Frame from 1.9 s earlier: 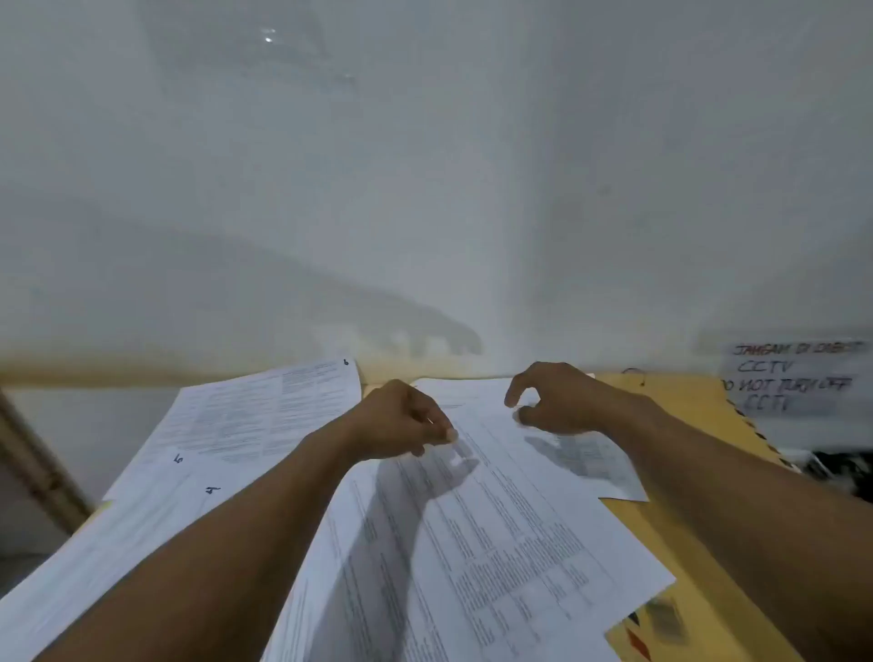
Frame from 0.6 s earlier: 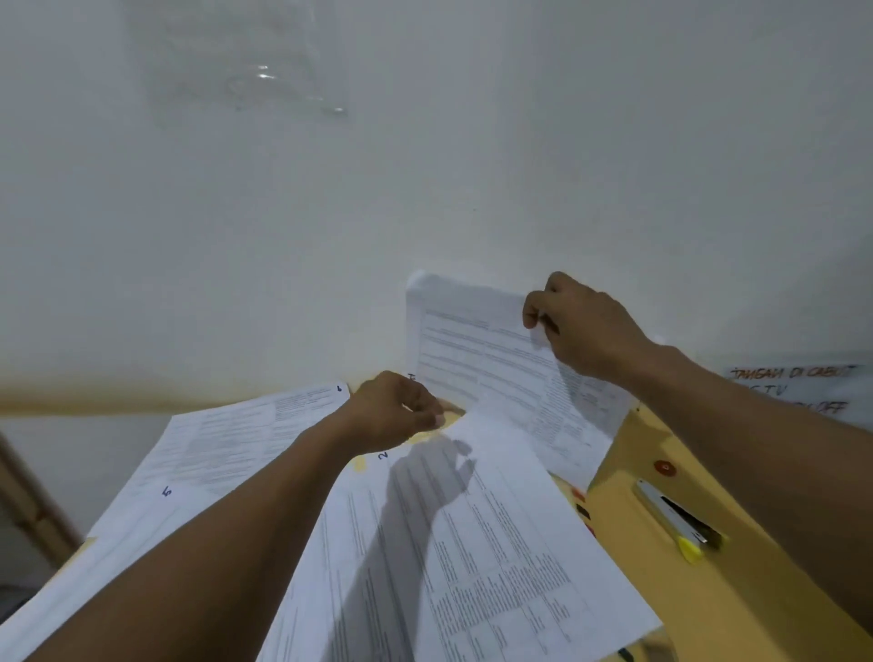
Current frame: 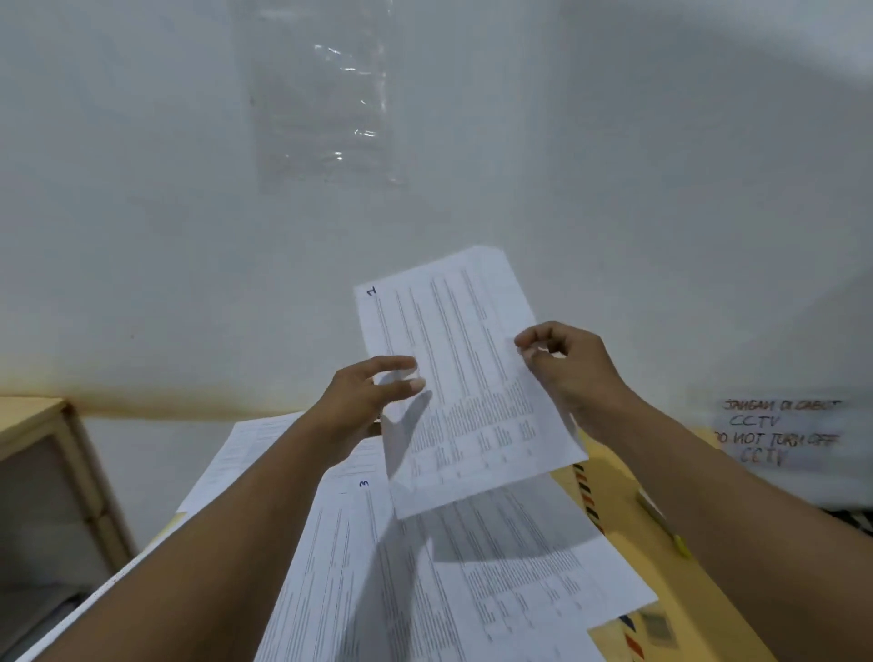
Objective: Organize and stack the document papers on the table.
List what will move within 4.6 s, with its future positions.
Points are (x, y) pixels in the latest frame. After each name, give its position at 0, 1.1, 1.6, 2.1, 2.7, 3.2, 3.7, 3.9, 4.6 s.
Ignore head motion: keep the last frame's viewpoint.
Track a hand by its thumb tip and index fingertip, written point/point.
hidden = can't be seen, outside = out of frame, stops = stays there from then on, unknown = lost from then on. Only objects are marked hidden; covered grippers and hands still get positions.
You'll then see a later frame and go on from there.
printed sheet numbered 1: (464, 379) (412, 507) (430, 470) (438, 455) (416, 461) (425, 444) (455, 433) (469, 433) (450, 455)
printed sheet numbered 2: (525, 557) (535, 538) (541, 492) (533, 462) (520, 394) (520, 386) (508, 408) hidden hidden
left hand: (423, 382)/(420, 366) (382, 476)/(390, 457) (391, 448)/(398, 422) (396, 448)/(403, 424) (374, 452)/(384, 431) (382, 440)/(390, 418) (408, 420)/(414, 399) (409, 423)/(412, 396) (393, 426)/(396, 404)
right hand: (527, 349)/(517, 348) (536, 476)/(529, 464) (539, 427)/(519, 418) (511, 379)/(502, 390) (545, 343)/(539, 331) (535, 339)/(529, 328) (487, 370)/(499, 342) (495, 364)/(494, 333) (496, 388)/(472, 386)

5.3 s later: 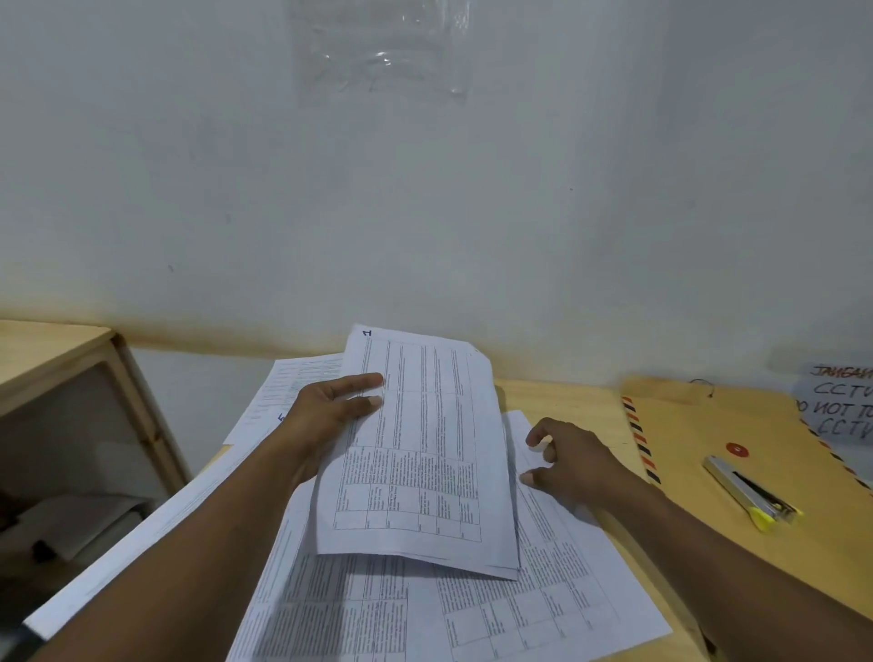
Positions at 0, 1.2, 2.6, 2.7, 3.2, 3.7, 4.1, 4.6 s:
printed sheet numbered 1: (416, 448) (476, 439) (499, 423) (492, 413) (448, 384) (349, 445) (297, 490) (336, 487)
printed sheet numbered 3: (539, 562) (544, 542) hidden hidden hidden hidden hidden hidden
printed sheet numbered 4: (327, 587) (327, 587) (327, 587) (327, 587) (327, 587) (327, 587) outside outside
left hand: (380, 404)/(384, 381) (418, 409)/(425, 385) (430, 391)/(439, 368) (427, 387)/(435, 360) (382, 367)/(393, 336) (292, 423)/(313, 399) (235, 474)/(256, 447) (272, 465)/(291, 440)
right hand: (518, 476)/(531, 444) (555, 394)/(551, 372) (548, 364)/(540, 358) (541, 368)/(536, 358) (504, 361)/(490, 350) (447, 403)/(442, 396) (414, 482)/(422, 447) (452, 431)/(441, 414)

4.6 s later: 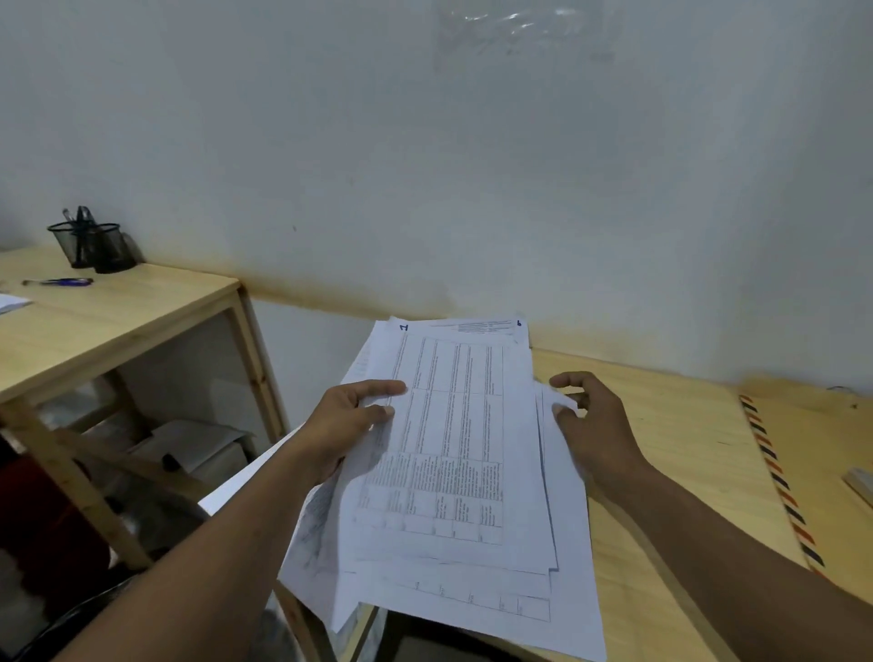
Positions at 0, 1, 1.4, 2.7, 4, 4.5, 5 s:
printed sheet numbered 1: (443, 440) (509, 379) (499, 372) (472, 328) (357, 411) (382, 425) (442, 423)
printed sheet numbered 4: (498, 594) (544, 535) hidden hidden hidden hidden hidden
printed sheet numbered 5: (311, 539) (311, 539) (311, 539) (311, 539) (311, 539) (449, 527) (484, 567)
left hand: (389, 411)/(406, 391) (444, 354)/(456, 335) (438, 359)/(449, 346) (419, 353)/(432, 343) (315, 425)/(326, 401) (340, 420)/(353, 397) (399, 413)/(408, 393)
right hand: (559, 404)/(551, 385) (566, 322)/(551, 308) (560, 326)/(541, 314) (534, 362)/(504, 358) (459, 437)/(479, 404) (515, 386)/(509, 366) (503, 365)/(522, 329)

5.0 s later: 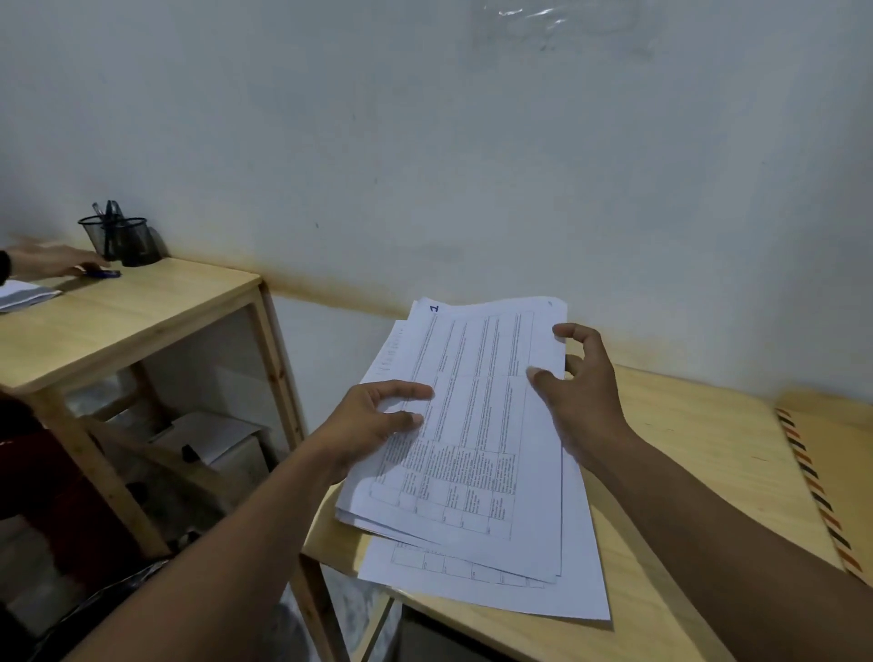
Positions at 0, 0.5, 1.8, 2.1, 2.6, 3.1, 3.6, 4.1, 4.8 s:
printed sheet numbered 1: (467, 426) (472, 385) (416, 385) (432, 392) (451, 396) (455, 428) (471, 442) (497, 446) (597, 312)
printed sheet numbered 5: (525, 584) (500, 536) hidden hidden hidden hidden hidden hidden hidden
printed sheet numbered 6: (386, 355) hidden (518, 375) (535, 378) (550, 386) (558, 437) (574, 499) hidden hidden
left hand: (422, 414)/(432, 394) (419, 375)/(427, 363) (373, 388)/(386, 369) (385, 389)/(401, 370) (403, 387)/(420, 367) (414, 398)/(437, 382) (428, 413)/(453, 399) (447, 417)/(467, 399) (518, 323)/(534, 306)
right hand: (531, 369)/(552, 331) (537, 339)/(518, 319) (550, 415)/(532, 417) (545, 415)/(551, 416) (542, 419)/(547, 404) (568, 419)/(552, 414) (581, 412)/(592, 401) (565, 418)/(579, 383) (678, 286)/(651, 271)

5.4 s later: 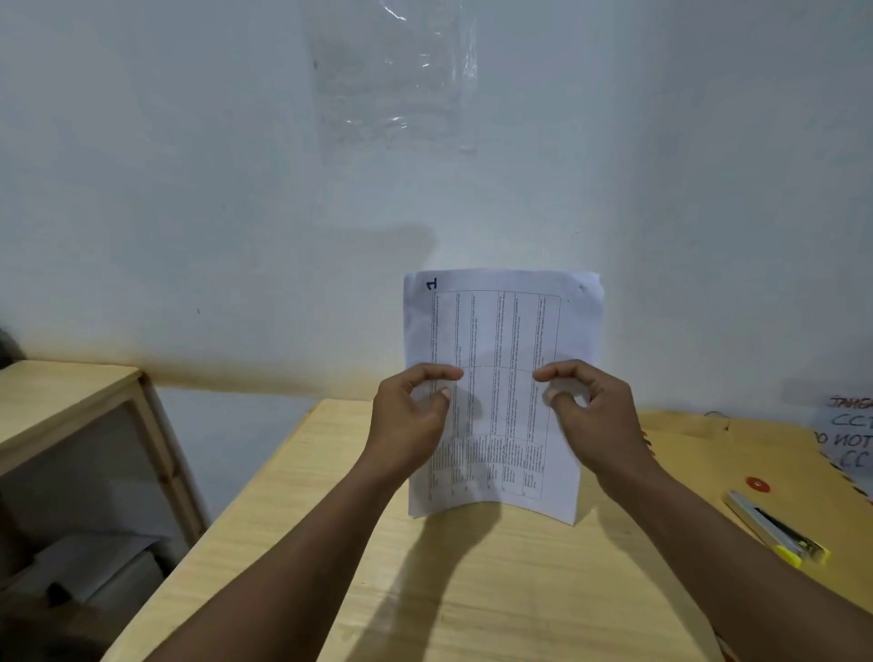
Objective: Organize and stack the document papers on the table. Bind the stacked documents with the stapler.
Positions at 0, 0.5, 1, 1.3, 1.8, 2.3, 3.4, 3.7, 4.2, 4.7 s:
printed sheet numbered 1: (499, 392) (505, 391) (520, 490) (542, 533) (555, 552) (572, 558) (583, 572) (582, 600) (622, 606) (615, 594)
silver and yellow stapler: (773, 528) (773, 528) (773, 528) (773, 528) (773, 528) (773, 528) (773, 528) (750, 501) (716, 461) (678, 427)
left hand: (443, 388)/(461, 374) (452, 386)/(468, 376) (465, 418)/(490, 423) (496, 453)/(504, 436) (525, 427)/(536, 439) (527, 436)/(549, 421) (553, 448)/(566, 434) (569, 472)/(582, 459) (609, 476)/(625, 465) (598, 464)/(613, 451)
right hand: (554, 393)/(536, 381) (565, 403)/(534, 394) (561, 316)/(559, 304) (551, 370)/(546, 355) (578, 409)/(571, 407) (598, 425)/(580, 422) (609, 434)/(592, 433) (683, 475)/(697, 459) (694, 465)/(696, 480) (656, 422)/(645, 431)

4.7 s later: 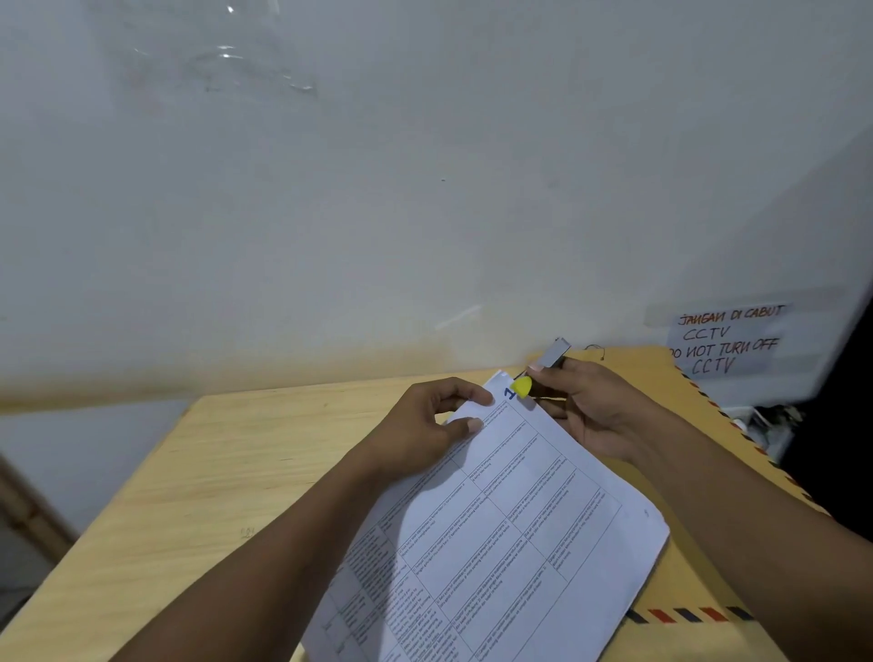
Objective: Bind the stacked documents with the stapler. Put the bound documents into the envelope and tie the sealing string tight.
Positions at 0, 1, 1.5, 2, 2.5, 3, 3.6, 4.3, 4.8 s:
printed sheet numbered 1: (484, 546) (463, 540) (464, 540) (448, 475) (431, 493) (432, 485) stops
silver and yellow stapler: (542, 369) (506, 366) (505, 366) (477, 357) (423, 438) (426, 444) stops
left hand: (477, 417)/(490, 402) (461, 416)/(459, 403) (458, 418)/(458, 403) (385, 404)/(386, 376) (371, 444)/(377, 409) (371, 437)/(376, 412) (570, 466)/(571, 445) (585, 459)/(577, 433) (559, 429)/(557, 413)
right hand: (527, 366)/(521, 376) (491, 364)/(486, 366) (490, 370)/(486, 367) (471, 367)/(479, 353) (426, 441)/(420, 425) (447, 434)/(449, 407) (656, 474)/(673, 449) (645, 472)/(696, 439) (671, 449)/(716, 431)

